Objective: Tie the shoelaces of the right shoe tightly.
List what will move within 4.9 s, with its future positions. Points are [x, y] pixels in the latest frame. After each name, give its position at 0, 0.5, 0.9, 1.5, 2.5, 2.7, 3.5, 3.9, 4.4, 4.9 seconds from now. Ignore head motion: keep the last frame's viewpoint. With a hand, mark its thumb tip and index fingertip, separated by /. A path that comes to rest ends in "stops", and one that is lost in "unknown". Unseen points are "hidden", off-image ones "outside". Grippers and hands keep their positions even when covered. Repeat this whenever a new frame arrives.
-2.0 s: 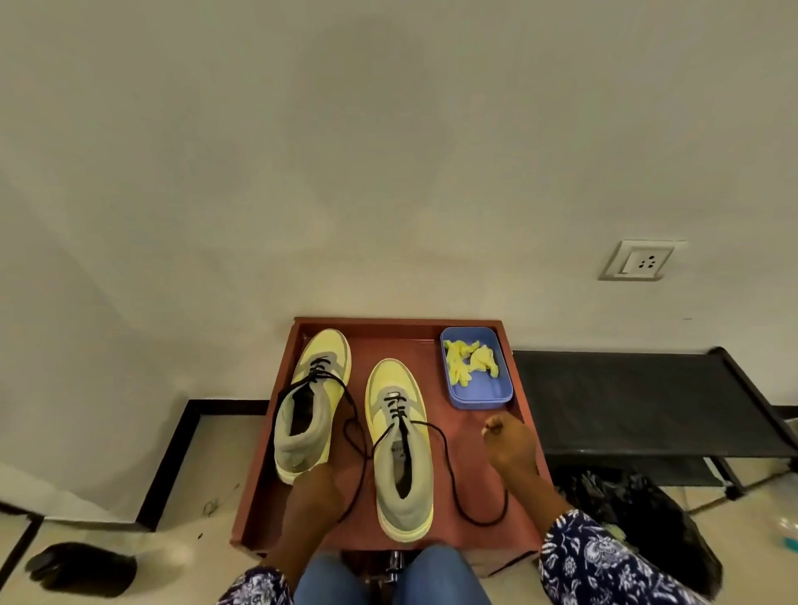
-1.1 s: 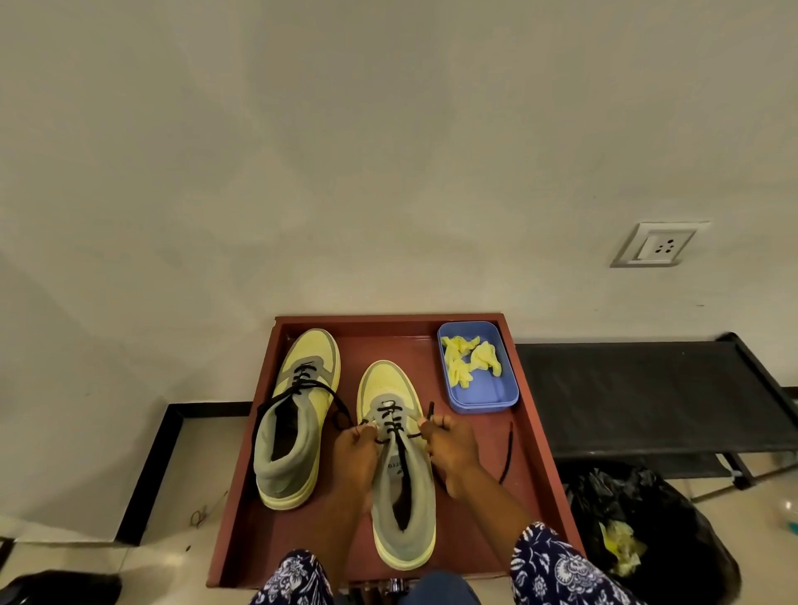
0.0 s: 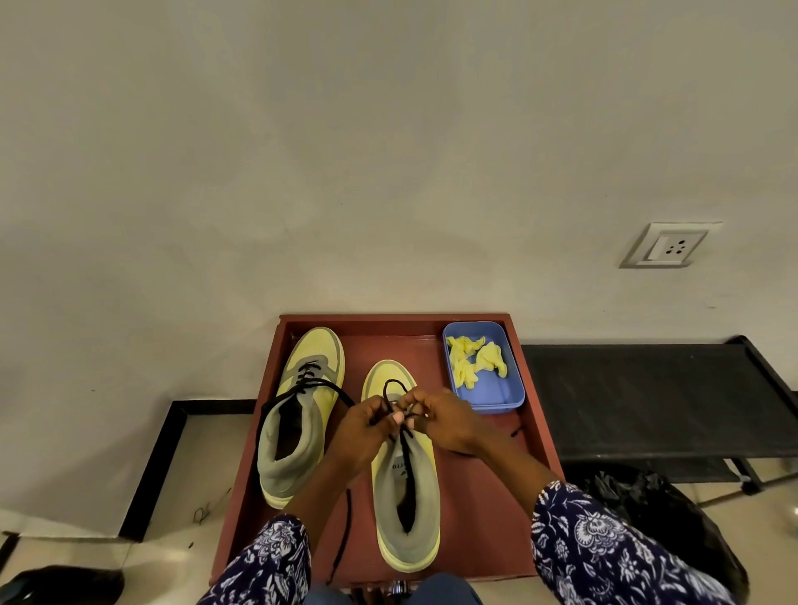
left hand: [400, 414]/[400, 423] [397, 418]/[390, 422] [393, 439]/[395, 420] [384, 424]/[392, 419] [399, 429]/[395, 429] [399, 429]/[395, 428] [392, 427]/[389, 427] stops
right hand: [409, 418]/[398, 409] [405, 438]/[399, 439] [414, 417]/[405, 415] [407, 424]/[392, 401] [436, 392]/[424, 389] [428, 397]/[418, 390] [468, 387]/[456, 351] [470, 417]/[466, 408] [425, 427]/[407, 410] [418, 434]/[409, 432]

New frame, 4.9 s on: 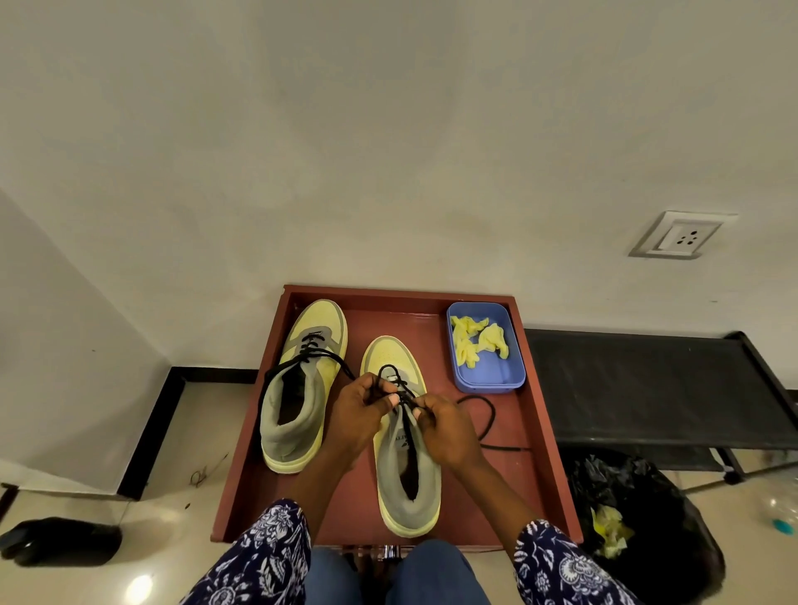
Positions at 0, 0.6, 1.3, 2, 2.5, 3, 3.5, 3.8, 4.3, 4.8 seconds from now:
black shoelace: [404, 395] [403, 405] [400, 412] [401, 412] [400, 414] [404, 416] [399, 409] [399, 403] [393, 398] [397, 394]
left hand: [396, 397]/[397, 393] [377, 401]/[381, 407] [373, 422]/[370, 392] [377, 408]/[381, 404] [383, 417]/[374, 424] [397, 424]/[383, 441] [386, 389]/[392, 399] [387, 396]/[391, 380] [384, 401]/[377, 380] [393, 403]/[400, 404]
right hand: [421, 408]/[411, 406] [438, 411]/[428, 411] [428, 425]/[413, 399] [421, 417]/[417, 408] [423, 421]/[420, 423] [417, 410]/[416, 432] [413, 395]/[401, 410] [412, 399]/[401, 399] [407, 396]/[396, 381] [403, 400]/[413, 386]

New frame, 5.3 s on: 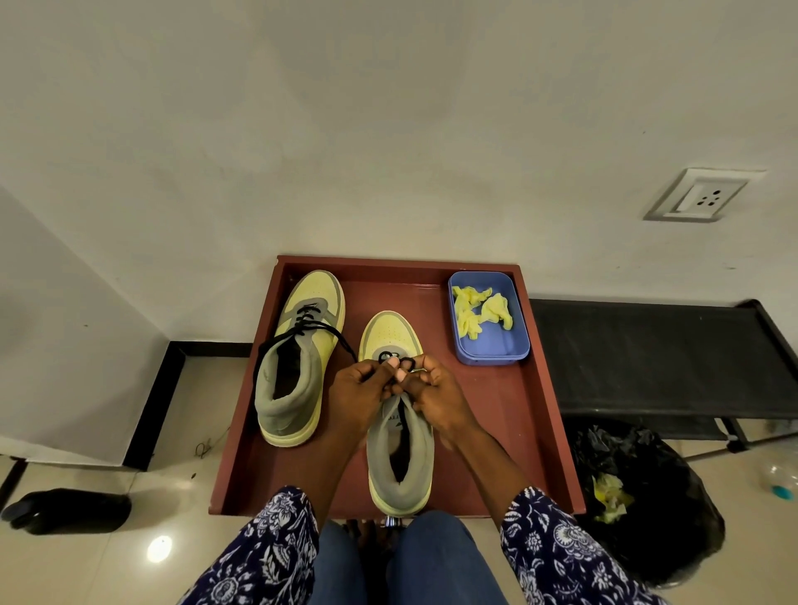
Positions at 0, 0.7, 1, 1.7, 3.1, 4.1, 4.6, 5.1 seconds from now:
black shoelace: [399, 368] [400, 378] [399, 379] [400, 377] [394, 380] [396, 384] [403, 386] [396, 389]
left hand: [394, 359]/[399, 378] [396, 364]/[395, 368] [398, 377]/[402, 373] [397, 379]/[394, 384] [376, 385]/[370, 371] [368, 376]/[371, 377] [401, 370]/[373, 398] [362, 375]/[362, 381]
right hand: [395, 372]/[398, 372] [411, 384]/[402, 375] [414, 379]/[404, 372] [411, 375]/[404, 370] [415, 376]/[408, 373] [422, 375]/[427, 387] [417, 374]/[418, 385] [421, 380]/[427, 401]

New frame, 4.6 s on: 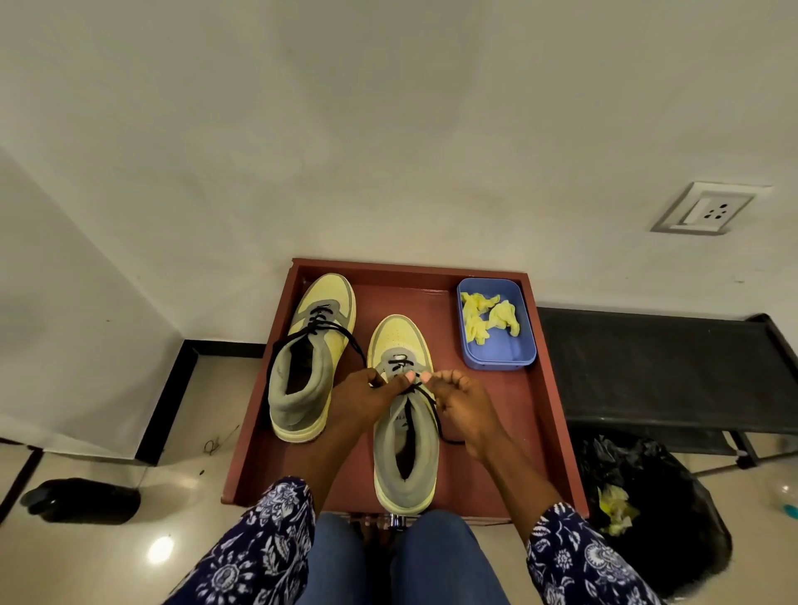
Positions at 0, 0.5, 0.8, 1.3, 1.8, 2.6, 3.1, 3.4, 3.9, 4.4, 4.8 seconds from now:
left hand: [410, 371]/[382, 396] [372, 374]/[372, 379] [352, 383]/[352, 388] [356, 386]/[358, 375] [362, 380]/[364, 377] [363, 376]/[365, 383] [356, 371]/[354, 380] [349, 370]/[346, 376] [373, 390]/[378, 385] [386, 397]/[384, 400] [373, 393]/[370, 402]
right hand: [425, 375]/[426, 385] [429, 381]/[434, 400] [442, 381]/[440, 393] [459, 363]/[459, 381] [468, 353]/[474, 372] [450, 394]/[463, 413] [469, 379]/[472, 397] [469, 385]/[474, 404] [436, 402]/[420, 393] [429, 381]/[415, 383] [429, 388]/[417, 387]

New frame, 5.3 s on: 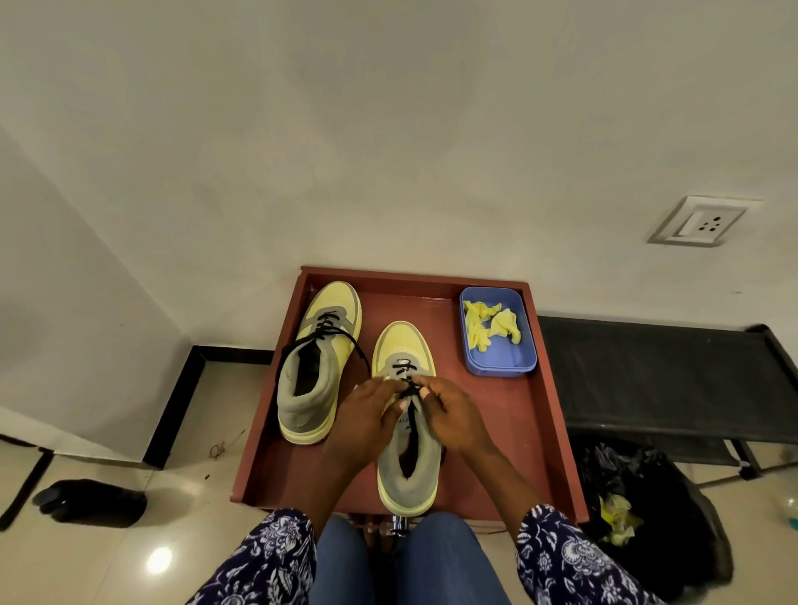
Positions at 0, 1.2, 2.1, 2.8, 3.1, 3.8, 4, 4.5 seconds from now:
yellow and grey sneaker: [407, 418] [404, 418] [406, 417] [388, 373] [384, 374] [382, 363] stops
black shoelace: [410, 388] [385, 341] stops
left hand: [400, 399]/[401, 387] [402, 440]/[394, 434] [384, 444]/[379, 428] [358, 386]/[358, 380] [355, 386]/[359, 382] [353, 377]/[352, 369] [354, 378]/[352, 371] [358, 378]/[354, 381]
right hand: [425, 393]/[412, 377] [408, 444]/[441, 430] [427, 445]/[431, 440] [404, 399]/[407, 398] [399, 396]/[402, 397] [395, 385]/[401, 386] stops

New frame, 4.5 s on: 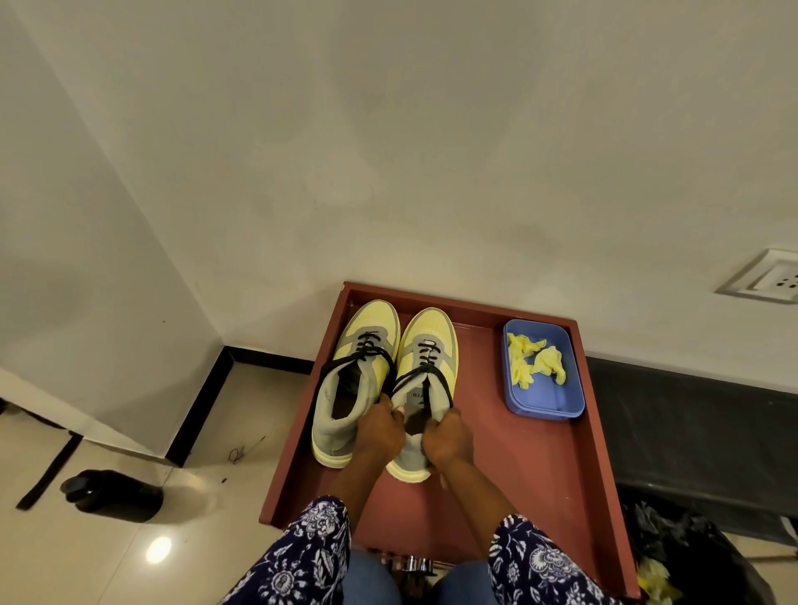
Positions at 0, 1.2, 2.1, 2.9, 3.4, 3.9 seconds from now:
left hand: [396, 405]/[391, 407] [343, 408]/[333, 389] [338, 409]/[338, 391] [363, 363]/[364, 350] [379, 357]/[381, 347] [385, 373]/[391, 349]
right hand: [433, 420]/[443, 417] [440, 417]/[441, 408] [438, 419]/[437, 396] [429, 411]/[441, 396] [438, 412]/[443, 403] [436, 404]/[438, 402]

